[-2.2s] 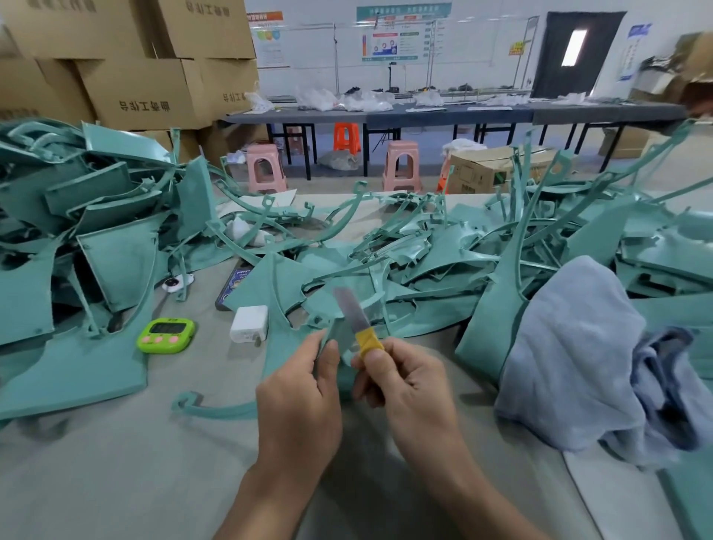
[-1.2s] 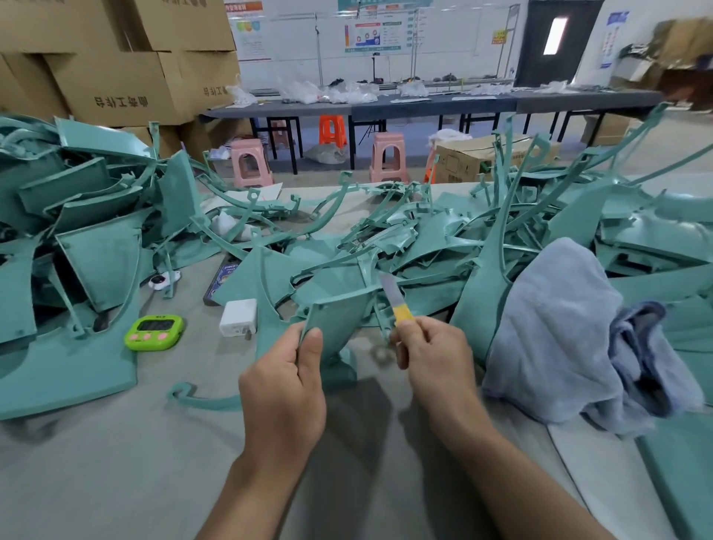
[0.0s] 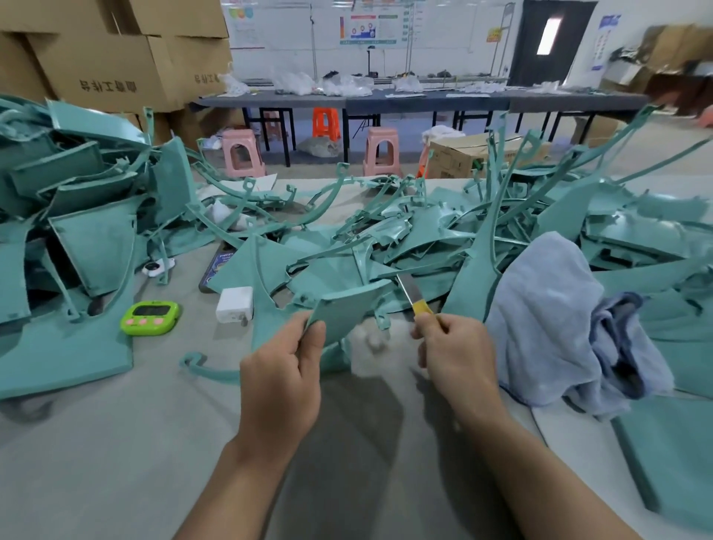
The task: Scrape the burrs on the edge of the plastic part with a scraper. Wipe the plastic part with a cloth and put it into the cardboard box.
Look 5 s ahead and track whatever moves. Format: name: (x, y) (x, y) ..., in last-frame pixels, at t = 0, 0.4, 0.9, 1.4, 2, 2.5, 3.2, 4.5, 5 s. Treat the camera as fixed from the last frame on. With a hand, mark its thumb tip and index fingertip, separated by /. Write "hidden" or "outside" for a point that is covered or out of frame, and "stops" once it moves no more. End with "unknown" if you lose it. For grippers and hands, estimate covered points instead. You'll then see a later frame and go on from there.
yellow-handled scraper: (418, 303) (401, 335) (403, 344) (406, 354) (406, 354) hidden hidden hidden hidden
blue-grey cloth: (568, 328) (568, 328) (568, 328) (543, 322) (506, 301) (422, 328) (442, 319) (385, 318) (376, 360)
teal plastic part with curved arm: (343, 318) (343, 330) (358, 314) (339, 319) (341, 329) (322, 306) (338, 342) (330, 330) (311, 322)
left hand: (314, 324)/(315, 338) (324, 339)/(349, 343) (291, 312)/(330, 306) (326, 342)/(330, 315) (333, 362)/(341, 318) (320, 336)/(319, 306) (343, 377)/(353, 340) (311, 314)/(330, 313) unknown
right hand: (423, 313)/(417, 341) (436, 282)/(423, 331) (382, 325)/(373, 329) (526, 330)/(555, 276) (421, 305)/(413, 271) (380, 325)/(370, 332) (363, 272)/(360, 264) (371, 254)/(366, 246) (320, 346)/(314, 350)

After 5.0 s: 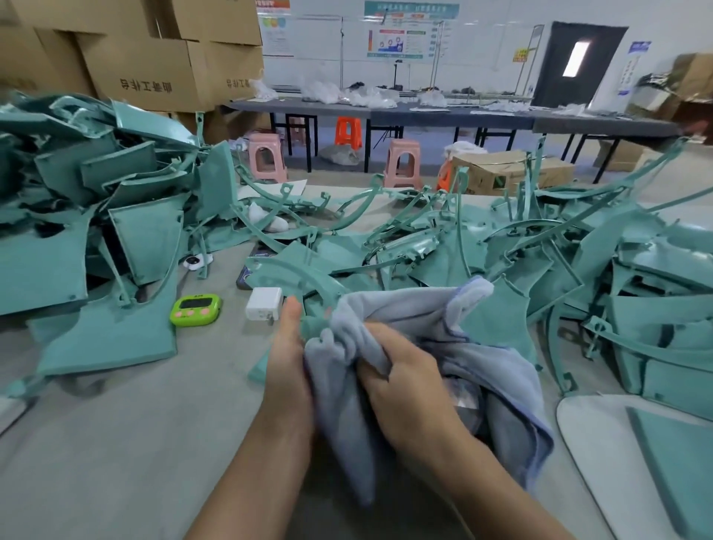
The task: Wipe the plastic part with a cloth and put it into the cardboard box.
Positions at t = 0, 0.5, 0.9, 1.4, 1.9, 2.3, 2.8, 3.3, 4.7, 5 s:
blue-grey cloth: (429, 362) (412, 384) (436, 333) (419, 356) (479, 330) stops
teal plastic part with curved arm: (345, 325) (329, 312) (370, 407) (344, 401) (353, 349) (357, 355) (378, 319) (464, 347) hidden hidden
right hand: (356, 349)/(351, 351) (338, 387)/(321, 359) (389, 274)/(372, 272) (408, 307)/(392, 298) (385, 339)/(366, 307) (377, 344)/(378, 326) (405, 357)/(395, 343) (509, 337)/(483, 351) unknown

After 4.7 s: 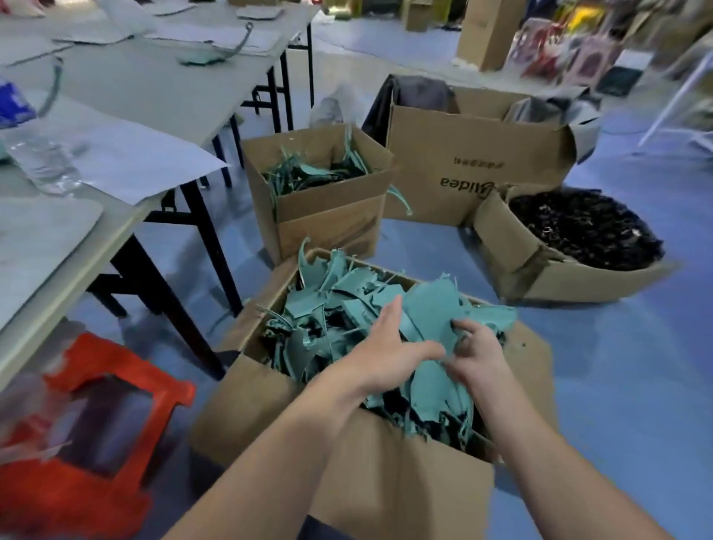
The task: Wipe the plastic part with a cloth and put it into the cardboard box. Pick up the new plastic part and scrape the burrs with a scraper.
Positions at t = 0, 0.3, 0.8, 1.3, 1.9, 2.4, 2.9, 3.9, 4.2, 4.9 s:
teal plastic part with curved arm: (432, 321) (404, 337) hidden hidden hidden hidden hidden hidden hidden hidden
left hand: (443, 342)/(401, 292) (395, 328)/(363, 290) (149, 236)/(149, 279) unknown
right hand: (446, 324)/(430, 322) (384, 382)/(382, 387) (149, 290)/(135, 297) outside outside outside outside unknown

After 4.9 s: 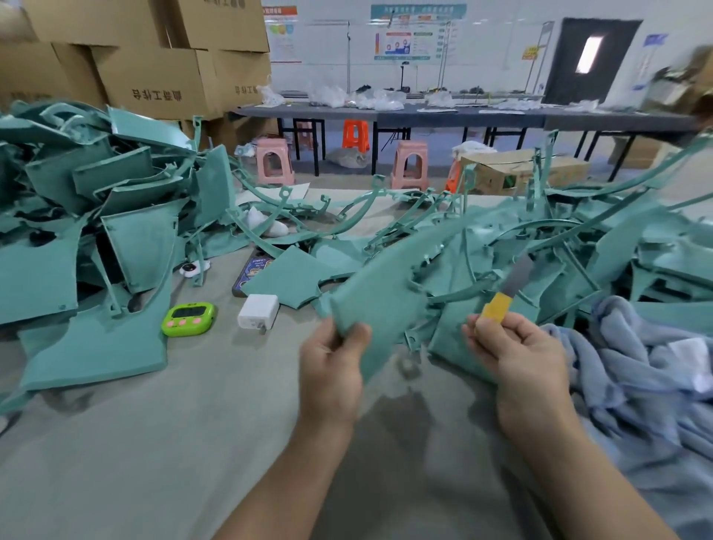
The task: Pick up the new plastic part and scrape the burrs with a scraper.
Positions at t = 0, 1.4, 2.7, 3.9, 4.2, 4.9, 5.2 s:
yellow-handled scraper: (502, 298) (461, 320) (445, 324) (463, 314) (479, 309) (457, 313) (459, 320)
teal plastic part with curved arm: (377, 306) (380, 340) (371, 325) (369, 326) (367, 325) (367, 329) (370, 332)
left hand: (370, 321)/(377, 305) (367, 350)/(377, 327) (340, 340)/(359, 306) (329, 347)/(352, 307) (336, 342)/(357, 310) (334, 363)/(320, 356) (334, 355)/(345, 343)
right hand: (478, 320)/(474, 318) (484, 328)/(477, 344) (452, 331)/(462, 364) (470, 320)/(487, 357) (487, 317)/(499, 352) (464, 322)/(474, 354) (464, 322)/(478, 358)

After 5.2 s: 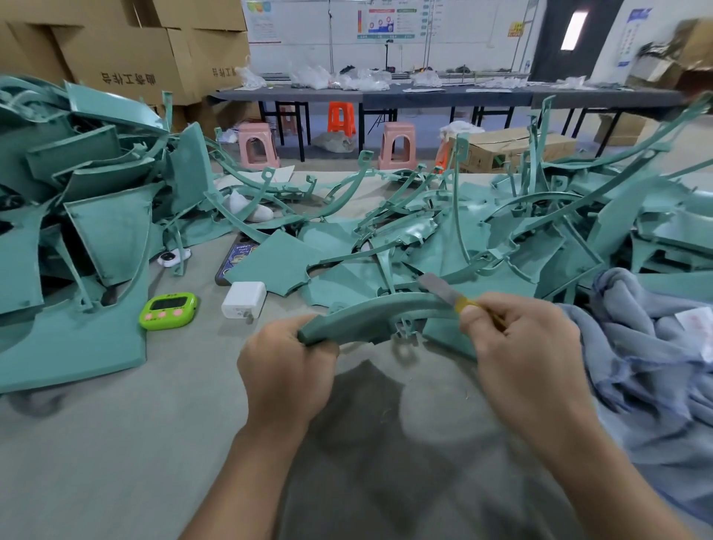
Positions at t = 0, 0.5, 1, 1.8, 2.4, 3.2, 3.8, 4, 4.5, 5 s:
yellow-handled scraper: (458, 302) (427, 307) (428, 308) (463, 314) (521, 338) (460, 307) (516, 347) (419, 305) (438, 322) (500, 330)
teal plastic part with curved arm: (362, 318) (360, 322) (360, 325) (363, 327) (364, 325) (360, 330) (368, 329) stops
left hand: (324, 345)/(336, 331) (326, 337)/(333, 320) (326, 341)/(324, 341) (328, 344)/(322, 351) (327, 346)/(320, 361) (329, 347)/(319, 365) (332, 347)/(334, 358) (336, 340)/(326, 368) (332, 343)/(340, 333) (327, 343)/(339, 338)
right hand: (463, 303)/(479, 341) (438, 311)/(456, 344) (441, 309)/(462, 345) (473, 312)/(490, 346) (527, 336)/(539, 382) (470, 310)/(482, 365) (522, 350)/(535, 404) (427, 311)/(444, 350) (448, 325)/(456, 366) (508, 328)/(526, 377)

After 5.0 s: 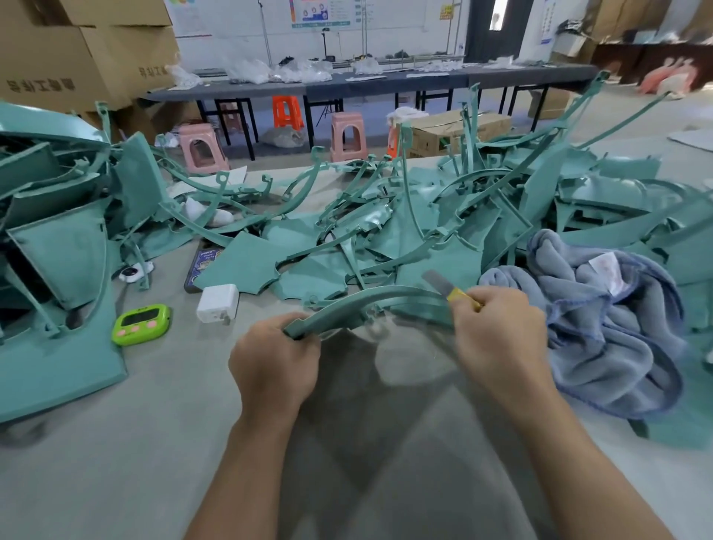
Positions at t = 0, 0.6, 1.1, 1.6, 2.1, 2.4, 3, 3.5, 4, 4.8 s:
yellow-handled scraper: (452, 293) (356, 291) (373, 291) (469, 282) (389, 284) (404, 289) (450, 271) (421, 288) (377, 320) (381, 314)
teal plastic part with curved arm: (340, 312) (329, 317) (332, 316) (329, 310) (315, 335) (312, 342) (310, 349) (284, 363) (278, 368) (279, 368)
left hand: (306, 331)/(316, 325) (302, 332)/(310, 335) (305, 330)/(317, 335) (298, 339)/(291, 349) (293, 328)/(300, 323) (293, 331)/(301, 323) (289, 339)/(295, 331) (266, 352)/(278, 338) (260, 355)/(270, 345) (258, 358)/(270, 349)
right hand: (459, 290)/(477, 327) (365, 292)/(384, 319) (383, 296)/(392, 319) (470, 294)/(466, 310) (395, 291)/(407, 312) (414, 291)/(432, 314) (461, 277)/(469, 306) (429, 290)/(439, 318) (380, 319)/(390, 339) (387, 314)/(394, 334)

